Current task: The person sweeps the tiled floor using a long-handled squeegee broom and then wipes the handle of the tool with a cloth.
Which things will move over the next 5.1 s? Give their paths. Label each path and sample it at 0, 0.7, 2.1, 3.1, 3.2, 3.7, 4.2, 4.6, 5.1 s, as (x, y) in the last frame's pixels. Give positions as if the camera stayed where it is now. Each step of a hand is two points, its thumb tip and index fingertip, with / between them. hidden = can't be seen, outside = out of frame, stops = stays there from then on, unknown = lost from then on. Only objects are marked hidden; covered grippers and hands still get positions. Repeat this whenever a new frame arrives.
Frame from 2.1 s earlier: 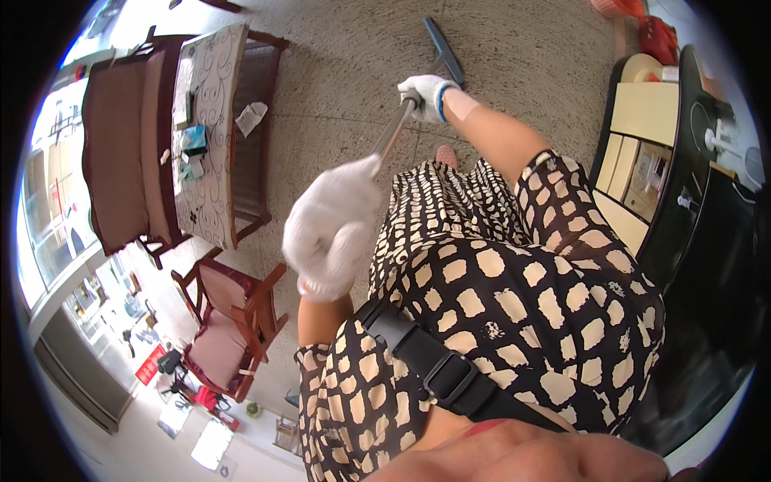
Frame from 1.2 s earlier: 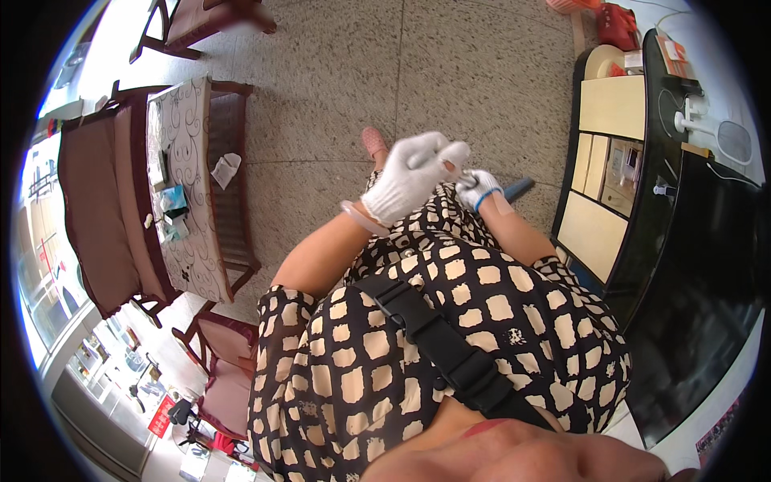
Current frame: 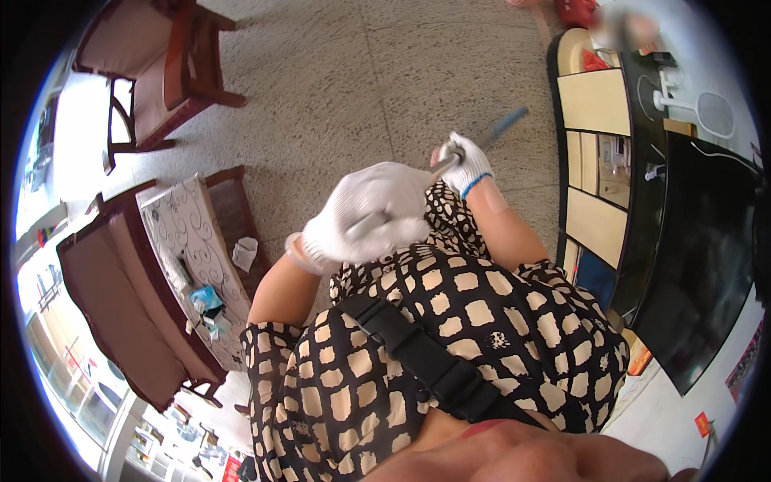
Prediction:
left hand: (421, 233)/(406, 224) (533, 69)/(528, 75) (257, 309)/(290, 324) (234, 65)/(192, 80) (212, 36)/(173, 50) (125, 89)/(116, 97) (147, 68)/(175, 54) (212, 26)/(217, 21) unknown
right hand: (457, 135)/(455, 142) (515, 130)/(516, 128) (310, 152)/(315, 155) (275, 154)/(282, 148) (271, 126)/(279, 122) (260, 61)/(268, 63) (325, 68)/(323, 70) (308, 74)/(309, 71) outside

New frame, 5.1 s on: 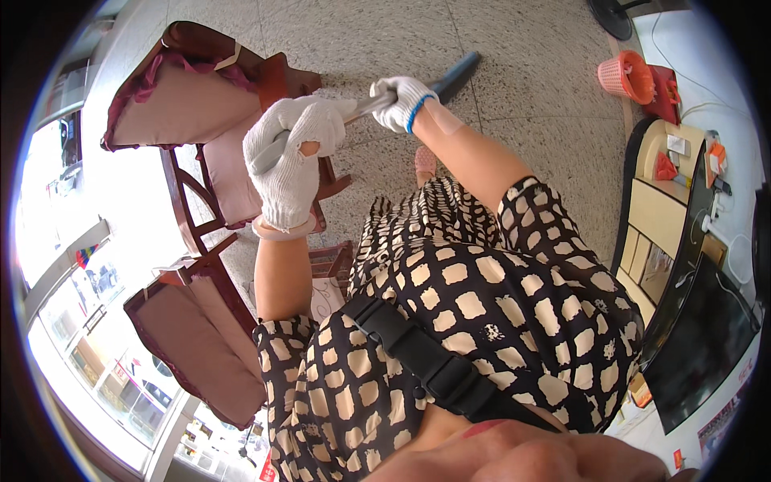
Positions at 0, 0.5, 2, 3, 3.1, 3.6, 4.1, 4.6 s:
left hand: (312, 118)/(311, 143) (239, 120)/(275, 118) unknown
right hand: (378, 83)/(388, 86) (378, 56)/(382, 63) outside outside outside outside outside outside

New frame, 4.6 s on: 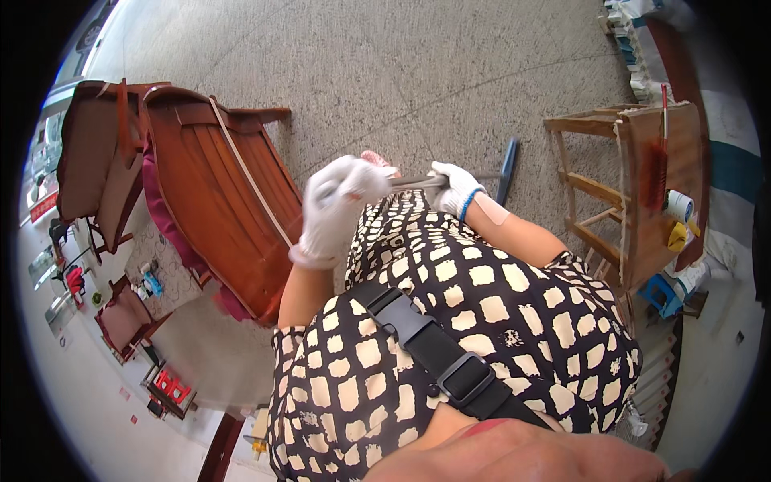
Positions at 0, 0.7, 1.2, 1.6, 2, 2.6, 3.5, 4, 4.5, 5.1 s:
left hand: (363, 170)/(377, 176) (297, 30)/(299, 43) outside outside outside unknown
right hand: (433, 163)/(435, 169) (368, 81)/(364, 79) outside outside outside outside outside outside unknown

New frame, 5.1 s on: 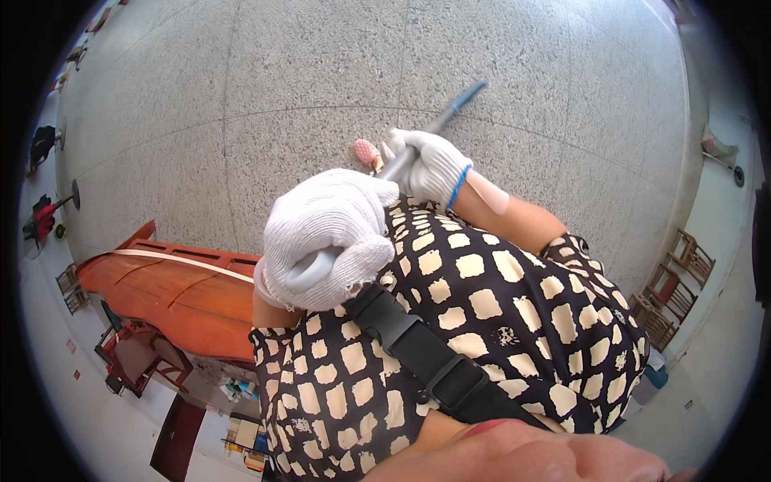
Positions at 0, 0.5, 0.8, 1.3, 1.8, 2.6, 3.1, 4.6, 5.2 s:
left hand: (375, 240)/(369, 256) (279, 8)/(286, 21) outside unknown
right hand: (394, 136)/(391, 136) (351, 65)/(355, 63) outside outside outside unknown

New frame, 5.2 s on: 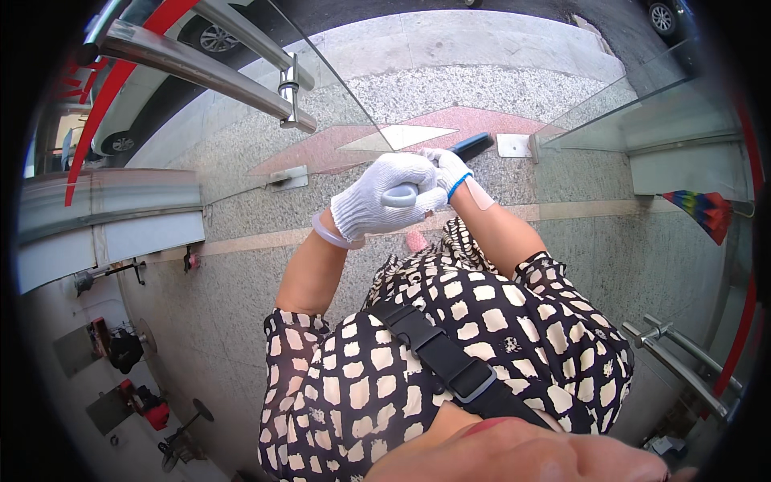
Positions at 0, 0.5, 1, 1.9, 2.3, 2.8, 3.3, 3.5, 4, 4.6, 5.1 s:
left hand: (437, 203)/(427, 200) (462, 126)/(453, 119) (478, 102)/(469, 94) (435, 238)/(425, 237) (372, 403)/(374, 402) (348, 408)/(333, 412) (328, 372)/(331, 369) (344, 374)/(347, 373) (295, 393)/(299, 392) (285, 394)/(289, 393) (272, 393)/(276, 389)
right hand: (420, 153)/(425, 153) (430, 84)/(430, 88) (429, 86)/(436, 89) (433, 152)/(438, 152) (404, 254)/(406, 257) (317, 374)/(319, 373) (338, 265)/(336, 260) (338, 257)/(336, 250) (311, 288)/(312, 275) (249, 319)/(253, 311) (220, 340)/(223, 335)

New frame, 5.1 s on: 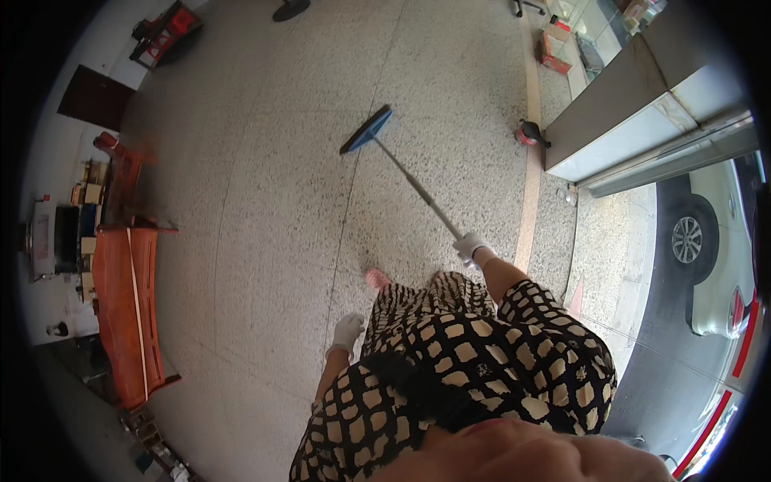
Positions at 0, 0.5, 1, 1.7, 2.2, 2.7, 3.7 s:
left hand: (360, 317)/(363, 319) (308, 275)/(312, 276) (312, 274)/(314, 277) (313, 220)/(314, 222) (287, 143)/(288, 147) (268, 138)/(267, 140) (287, 83)/(286, 85)
right hand: (458, 245)/(460, 248) (465, 307)/(476, 309) (413, 198)/(418, 206) (448, 185)/(453, 186) (432, 148)/(439, 153) (341, 68)/(344, 72) (320, 19)/(327, 18)

